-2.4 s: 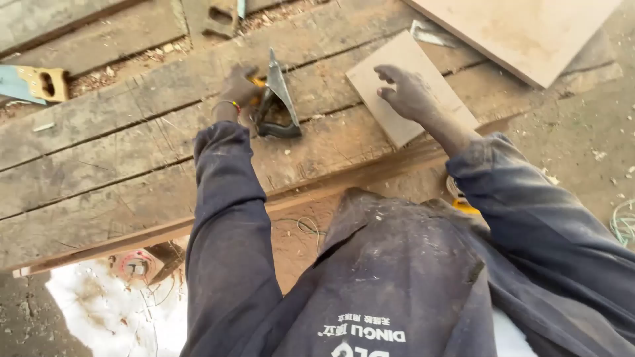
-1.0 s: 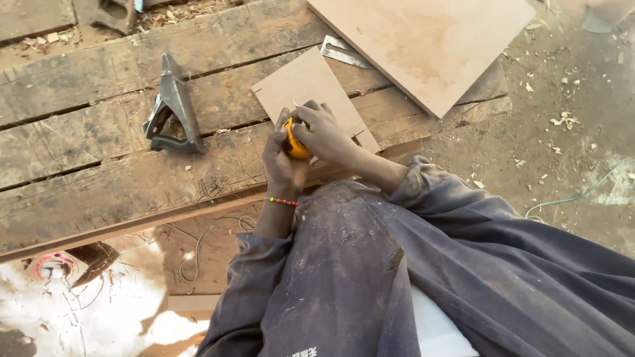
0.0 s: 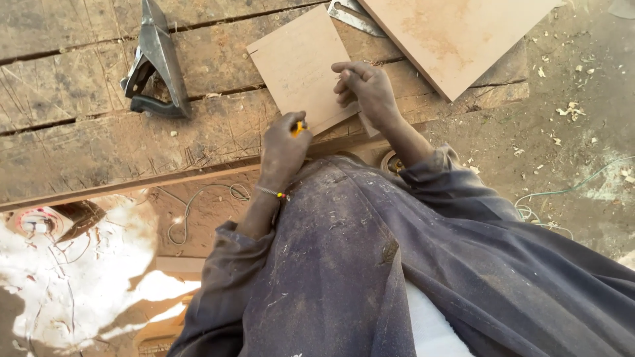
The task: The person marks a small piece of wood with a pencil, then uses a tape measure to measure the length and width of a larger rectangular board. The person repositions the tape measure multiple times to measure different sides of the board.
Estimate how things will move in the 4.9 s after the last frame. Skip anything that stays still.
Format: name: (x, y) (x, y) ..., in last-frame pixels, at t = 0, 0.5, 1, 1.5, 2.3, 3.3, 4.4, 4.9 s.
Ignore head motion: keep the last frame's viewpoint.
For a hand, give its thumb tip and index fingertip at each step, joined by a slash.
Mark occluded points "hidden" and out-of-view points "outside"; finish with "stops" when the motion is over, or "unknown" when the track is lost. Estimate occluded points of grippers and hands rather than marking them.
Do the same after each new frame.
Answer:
yellow tape measure: (298, 129) (313, 137) hidden hidden hidden (312, 135) (306, 134) (303, 133)
short blue pencil: hidden (333, 65) (334, 66) (333, 65) (346, 47) (347, 71) (348, 69) (344, 65)
right hand: (343, 72)/(333, 70) (329, 65)/(324, 67) (329, 67)/(325, 70) (329, 67)/(325, 70) (347, 50)/(335, 51) (345, 76)/(338, 73) (347, 74)/(338, 71) (341, 70)/(334, 65)

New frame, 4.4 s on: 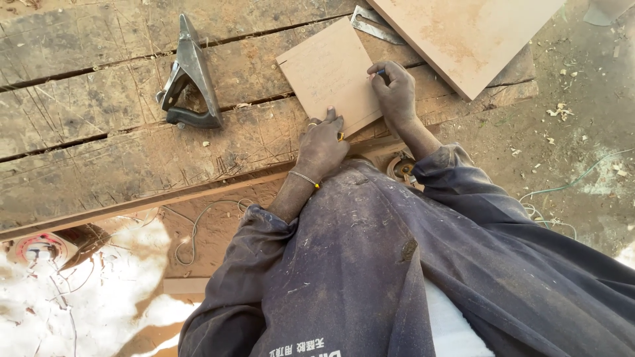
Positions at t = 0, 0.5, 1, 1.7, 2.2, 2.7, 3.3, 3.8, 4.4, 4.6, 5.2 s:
yellow tape measure: (339, 137) (335, 136) (335, 136) (346, 132) (344, 134) (306, 106) (380, 129) (345, 196) (352, 187) (358, 184) (332, 173)
small notched wooden board: (332, 79) (332, 79) (332, 79) (332, 79) (329, 77) (307, 48) (299, 63) (299, 63) hidden hidden hidden
large rectangular board: (464, 25) (464, 25) (464, 25) (464, 25) outside outside outside (440, 8) (368, 100) stops
left hand: (341, 143)/(341, 116) (336, 142)/(340, 117) (336, 142)/(343, 118) (353, 131)/(340, 113) (353, 127)/(336, 112) (319, 99)/(299, 98) (395, 107)/(371, 106) (336, 172)/(344, 173) (374, 187)/(339, 150) (389, 196)/(350, 148) (348, 171)/(341, 173)
right hand: (377, 78)/(369, 75) (371, 75)/(364, 70) (338, 56)/(326, 48) (545, 13)/outside outside outside outside outside (371, 133)/(360, 126) (362, 181)/(355, 172) (433, 113)/(433, 109)

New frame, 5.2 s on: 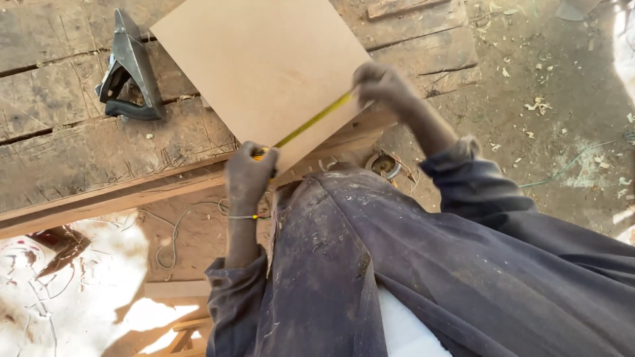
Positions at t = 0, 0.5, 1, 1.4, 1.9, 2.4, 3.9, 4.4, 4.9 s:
yellow tape measure: (260, 157) (228, 170) (232, 169) (236, 166) (243, 161) (242, 162) (302, 195) (300, 195) (273, 199)
short blue pencil: hidden hidden (387, 58) (387, 57) hidden hidden (384, 73) (383, 75) (377, 104)
large rectangular board: (268, 58) (268, 58) (268, 58) (268, 58) (268, 58) (274, 76) (281, 88) (274, 82) (268, 75)
left hand: (276, 153)/(271, 157) (231, 172)/(237, 164) (232, 168)/(238, 166) (239, 167)/(245, 164) (246, 161)/(252, 160) (244, 161)/(252, 158) (283, 182)/(286, 193) (281, 181)/(289, 188) (256, 181)/(260, 179)
right hand: (359, 94)/(356, 90) (371, 65)/(373, 60) (372, 65)/(373, 61) (372, 65)/(373, 60) (373, 64)/(372, 59) (377, 62)/(371, 59) (369, 80)/(370, 68) (367, 81)/(368, 67) (361, 109)/(371, 96)

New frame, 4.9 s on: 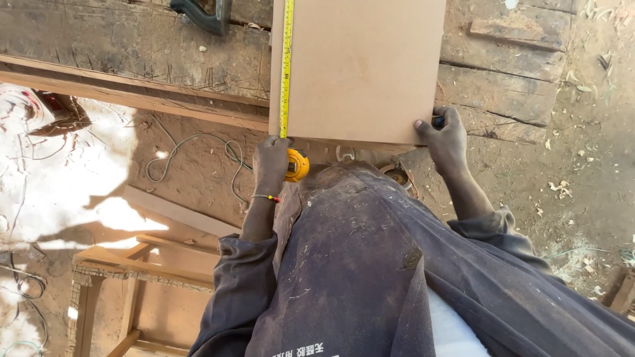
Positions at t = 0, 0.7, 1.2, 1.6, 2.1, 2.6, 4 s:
yellow tape measure: (295, 166) (286, 160) (277, 149) (273, 147) (282, 146) (303, 171) (296, 145)
short blue pencil: (437, 121) (433, 124) (460, 107) (465, 100) (441, 108) hidden hidden
large rectangular board: (359, 45) (356, 39) (364, 34) (366, 23) (360, 33) (386, 25) (359, 12)
left hand: (288, 141)/(291, 141) (281, 138)/(285, 136) (268, 128)/(275, 125) (261, 126)/(268, 123) (267, 125)/(280, 124) (292, 132)/(313, 140) (289, 121)/(301, 124)
right hand: (419, 119)/(433, 110) (414, 124)/(429, 115) (439, 102)/(443, 89) (441, 96)/(443, 79) (423, 108)/(437, 96) (444, 92)/(442, 95) (452, 67)/(447, 46)

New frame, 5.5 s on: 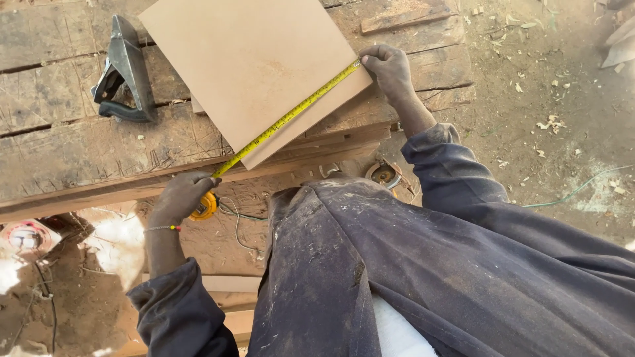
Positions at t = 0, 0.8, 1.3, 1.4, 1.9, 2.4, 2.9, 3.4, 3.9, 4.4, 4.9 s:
yellow tape measure: (203, 204) (233, 176) stops
left hand: (215, 179)/(220, 189) (233, 153)/(234, 161) (233, 151)/(234, 157) stops
right hand: (363, 57)/(359, 54) (358, 59)/(354, 54) (359, 59)/(354, 52) (359, 59)/(354, 52) (358, 58)/(354, 52) (359, 59)/(354, 52) (363, 54)/(361, 41) (304, 85)/(293, 77) (282, 116)/(274, 111) stops

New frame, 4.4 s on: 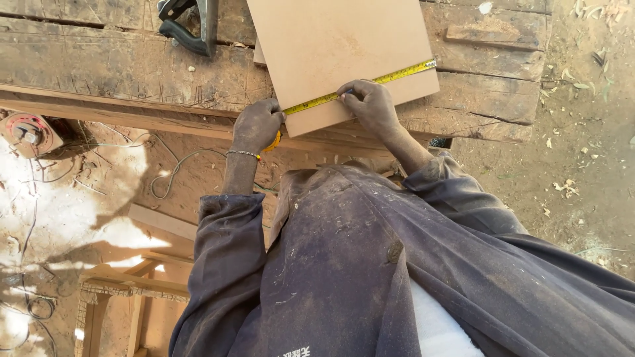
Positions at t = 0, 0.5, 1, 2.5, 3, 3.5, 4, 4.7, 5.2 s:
yellow tape measure: (272, 138) (273, 139) (273, 139) (266, 129) (257, 106) (246, 9) outside outside outside
short blue pencil: (343, 95) (344, 97) (344, 95) hidden hidden hidden hidden outside outside
left hand: (285, 116)/(283, 120) (285, 115)/(284, 121) (285, 115)/(282, 120) (282, 108)/(279, 115) (271, 84)/(264, 97) outside outside outside outside
right hand: (344, 96)/(338, 92) (343, 95)/(337, 90) (342, 96)/(337, 91) (438, 79)/(432, 65) (438, 30)/(434, 19) outside outside outside outside

